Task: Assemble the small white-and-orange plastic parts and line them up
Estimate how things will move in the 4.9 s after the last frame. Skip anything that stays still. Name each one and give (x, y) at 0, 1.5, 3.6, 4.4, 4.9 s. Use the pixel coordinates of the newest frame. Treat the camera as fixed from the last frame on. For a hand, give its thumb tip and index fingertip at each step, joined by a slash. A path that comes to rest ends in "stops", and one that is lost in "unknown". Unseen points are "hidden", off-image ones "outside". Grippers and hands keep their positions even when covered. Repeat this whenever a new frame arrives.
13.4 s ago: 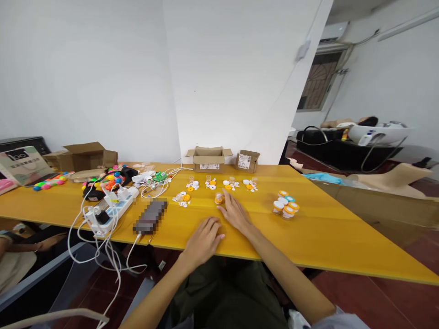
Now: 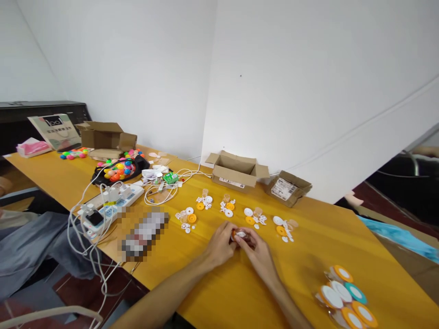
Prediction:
orange round plastic base: (236, 236) (227, 231) hidden (233, 218) (232, 217)
clear plastic cup with white insert: (240, 235) (232, 230) hidden (237, 218) (236, 217)
left hand: (234, 243)/(240, 235) (240, 241)/(235, 232) (233, 232)/(236, 228) (237, 239)/(234, 228) (236, 238)/(234, 227)
right hand: (235, 236)/(235, 232) (236, 232)/(230, 224) unknown

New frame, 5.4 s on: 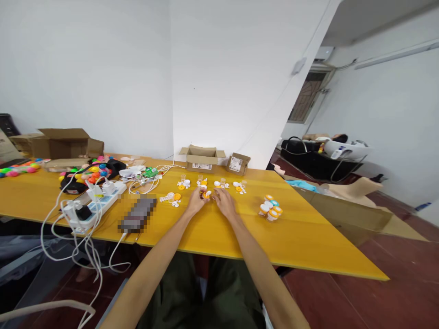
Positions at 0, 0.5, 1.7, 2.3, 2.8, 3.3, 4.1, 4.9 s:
left hand: (208, 200)/(206, 193) (213, 202)/(208, 195) (212, 205)/(212, 202) (205, 203)/(207, 198) (201, 202)/(205, 195) (201, 203)/(205, 195) (208, 197)/(209, 194) (201, 190)/(202, 190)
right hand: (212, 196)/(210, 191) (209, 197)/(205, 196) (208, 198)/(207, 201) (213, 194)/(212, 192) (216, 197)/(213, 194) (213, 199)/(210, 192) (208, 197)/(209, 197) (210, 197)/(210, 197)

